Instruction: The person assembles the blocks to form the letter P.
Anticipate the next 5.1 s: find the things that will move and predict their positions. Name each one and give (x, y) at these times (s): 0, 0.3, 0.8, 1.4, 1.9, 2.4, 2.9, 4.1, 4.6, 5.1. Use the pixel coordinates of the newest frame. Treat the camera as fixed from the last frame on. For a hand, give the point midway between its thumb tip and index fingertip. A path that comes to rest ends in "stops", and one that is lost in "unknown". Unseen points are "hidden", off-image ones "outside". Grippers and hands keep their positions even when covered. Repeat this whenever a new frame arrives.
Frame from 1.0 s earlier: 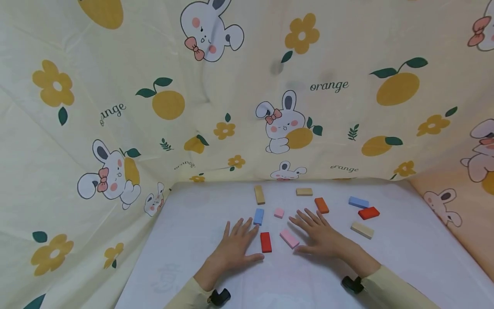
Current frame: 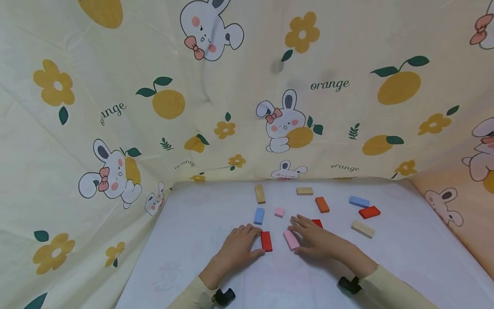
red rectangular block: (266, 241) (267, 241) (266, 248) (271, 265) (276, 271) (276, 273) stops
long pink block: (291, 239) (292, 240) (291, 241) (285, 241) (281, 245) (278, 247) (277, 249) stops
left hand: (268, 242) (268, 242) (269, 248) (273, 265) (277, 272) (277, 273) (279, 273) (279, 274) (280, 266) (282, 264)
right hand: (295, 240) (297, 241) (297, 242) (292, 242) (287, 246) (285, 247) (284, 250) (285, 251) (285, 237) (276, 222)

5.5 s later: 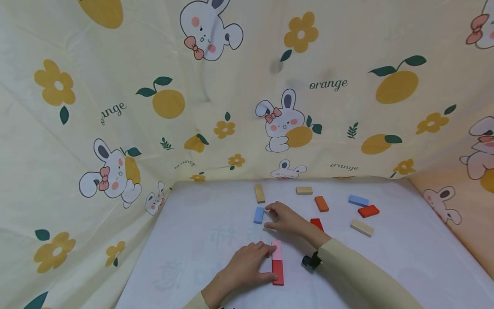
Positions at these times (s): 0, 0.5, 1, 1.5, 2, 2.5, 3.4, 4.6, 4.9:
blue rectangular block: (259, 215) (259, 215) (261, 216) (272, 224) (276, 231) (276, 233) stops
right hand: (269, 219) (265, 217) (269, 219) (279, 225) (283, 231) (283, 234) (282, 235) (294, 225) (308, 223)

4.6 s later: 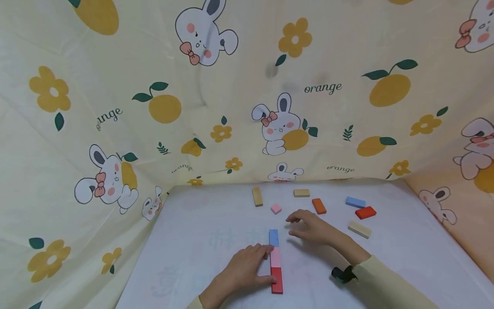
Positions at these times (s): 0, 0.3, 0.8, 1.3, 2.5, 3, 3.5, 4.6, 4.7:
red rectangular block: (315, 226) (315, 226) (315, 226) (315, 229) (277, 215) (267, 215) (269, 219) (272, 222) (272, 221)
right hand: (292, 228) (305, 226) (319, 231) (320, 231) (282, 217) (272, 217) (274, 219) (277, 221) (278, 222)

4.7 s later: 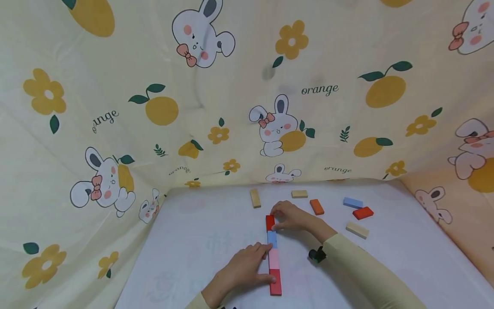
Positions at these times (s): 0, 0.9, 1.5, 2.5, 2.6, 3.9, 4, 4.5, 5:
plain wooden block: (255, 198) (255, 198) (255, 198) (255, 198) (255, 198) (258, 201) (259, 201) (267, 203) (269, 205)
right hand: (276, 223) (276, 222) (270, 202) (263, 198) (262, 198) (264, 201) (265, 201) (273, 203) (275, 204)

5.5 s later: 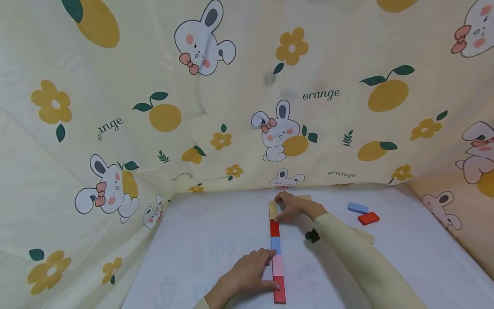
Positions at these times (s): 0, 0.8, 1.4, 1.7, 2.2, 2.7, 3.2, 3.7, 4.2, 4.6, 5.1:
plain wooden block: (306, 197) (306, 197) (306, 197) (306, 197) (306, 197) (303, 198) (299, 200) (292, 202) (286, 204) stops
left hand: (283, 269) (283, 270) (282, 260) (283, 255) stops
right hand: (279, 211) (279, 210) (279, 206) (284, 201) (302, 198) (310, 199) (307, 200) (299, 202) (293, 203) stops

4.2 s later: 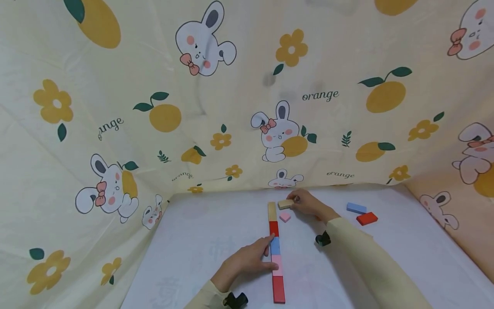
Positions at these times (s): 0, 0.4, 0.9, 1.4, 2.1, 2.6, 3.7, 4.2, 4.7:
orange rectangular block: (321, 217) (321, 217) (321, 217) (321, 217) (321, 217) (319, 211) (319, 210) (311, 206) (305, 204)
right hand: (293, 204) (291, 203) (291, 203) (290, 204) (307, 199) (320, 208) (324, 214) (315, 208) (308, 205)

